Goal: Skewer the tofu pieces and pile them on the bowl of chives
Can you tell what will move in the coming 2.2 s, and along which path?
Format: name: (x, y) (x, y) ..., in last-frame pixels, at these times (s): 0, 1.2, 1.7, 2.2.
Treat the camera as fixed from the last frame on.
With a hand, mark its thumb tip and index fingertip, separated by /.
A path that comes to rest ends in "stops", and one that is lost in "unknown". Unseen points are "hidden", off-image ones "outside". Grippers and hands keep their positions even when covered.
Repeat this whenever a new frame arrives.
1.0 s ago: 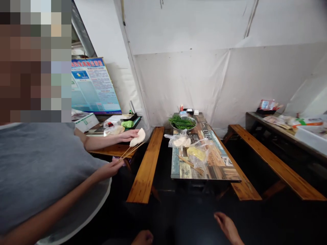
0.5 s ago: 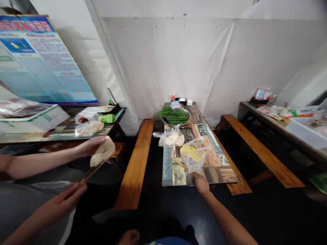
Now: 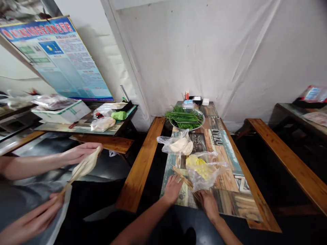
bundle of bamboo skewers: (187, 182) (227, 189) (194, 175) (187, 177)
left hand: (179, 187)/(184, 182) (216, 201)/(219, 194) (195, 181)/(197, 180) (186, 173)/(189, 176)
right hand: (200, 193)/(198, 195) (194, 210)/(194, 215) (192, 210)/(191, 215) (193, 210)/(192, 218)

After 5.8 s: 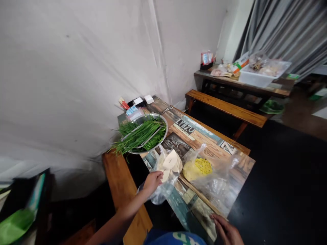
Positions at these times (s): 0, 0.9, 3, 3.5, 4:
tofu slice on a skewer: (170, 162) (143, 142) (131, 152) stops
white tofu slice: hidden (162, 172) (157, 173) (158, 177) (155, 179)
single bamboo skewer: (205, 214) (157, 187) (159, 198) (158, 196) (157, 194)
left hand: (162, 175)/(164, 179) (139, 151)/(139, 152) (158, 176)/(162, 171) (158, 176)/(162, 169) (154, 175)/(158, 172)
right hand: (215, 222)/(209, 218) (172, 197)/(168, 190) (156, 212)/(159, 202) unknown

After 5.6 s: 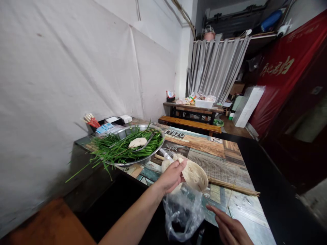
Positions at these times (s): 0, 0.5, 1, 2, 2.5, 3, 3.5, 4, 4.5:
white tofu slice: (193, 174) (195, 177) (192, 174) (192, 174) (187, 169) (187, 174) (185, 170) (194, 170) (173, 155)
single bamboo skewer: (203, 200) (204, 202) (205, 204) (201, 200) (194, 192) (192, 195) (193, 196) (183, 185) (172, 173)
left hand: (188, 162)/(193, 164) (191, 164)/(197, 165) (190, 167)/(189, 167) (192, 170)/(190, 164) (192, 170)/(194, 169) (178, 155)/(185, 157) (179, 156)/(183, 156) (192, 173)/(193, 169) (168, 171)/(171, 162)

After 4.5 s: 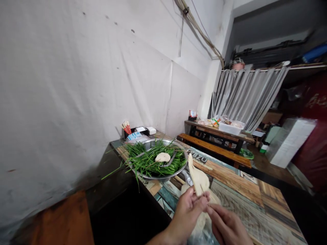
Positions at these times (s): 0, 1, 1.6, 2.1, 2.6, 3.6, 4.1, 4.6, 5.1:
bundle of bamboo skewers: (272, 243) (272, 243) (269, 232) (261, 227) (268, 236) outside stops
clear plastic bag of tofu: (204, 221) (204, 221) (216, 211) (206, 199) (201, 205) stops
white tofu slice: (198, 179) (170, 150) stops
single bamboo skewer: hidden hidden hidden hidden hidden (240, 221) (214, 200) (211, 225) (216, 239)
left hand: (205, 198)/(205, 188) (206, 210)/(210, 212) outside (234, 225)/(234, 232) (245, 225)/(241, 226) (218, 195)/(225, 196) (201, 186)/(194, 190) unknown
right hand: (201, 199)/(196, 209) (261, 227)/(262, 231) outside outside outside outside/(251, 242) outside/(219, 231) (217, 230)/(211, 227) outside

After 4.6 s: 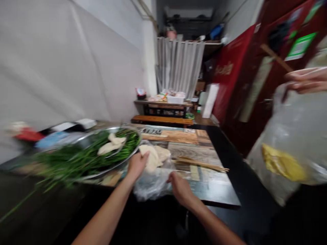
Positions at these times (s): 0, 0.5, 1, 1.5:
white tofu slice: hidden (147, 159) (147, 158) (155, 162)
single bamboo skewer: (166, 179) (168, 186) (167, 187) (169, 185)
right hand: (170, 179)/(167, 180) (180, 206)/(173, 201) stops

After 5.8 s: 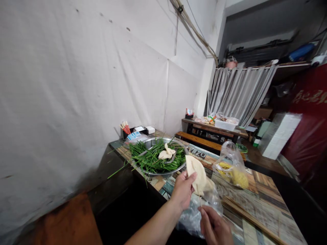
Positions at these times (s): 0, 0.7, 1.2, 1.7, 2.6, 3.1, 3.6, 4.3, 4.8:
white tofu slice: (196, 174) (168, 149) stops
white tofu slice: hidden (189, 178) (189, 178) (189, 178) (194, 181) (199, 178) (199, 178) (200, 178) (203, 182)
single bamboo skewer: hidden hidden hidden (278, 239) outside (225, 223) (225, 221) (225, 220) (226, 223)
left hand: (197, 174)/(197, 170) (190, 189)/(189, 183) (256, 227)/(258, 228) (253, 227)/(258, 226) (197, 184)/(199, 177) (209, 181)/(201, 172) (209, 181)/(202, 170) (210, 181)/(203, 170) (213, 184)/(208, 176)
right hand: (198, 204)/(194, 209) (214, 190)/(211, 196) (296, 236)/(298, 241) (268, 213)/(274, 220) (254, 199)/(253, 201) (235, 240)/(229, 244) (235, 238)/(228, 241) (237, 242)/(229, 242) (233, 238)/(226, 238)

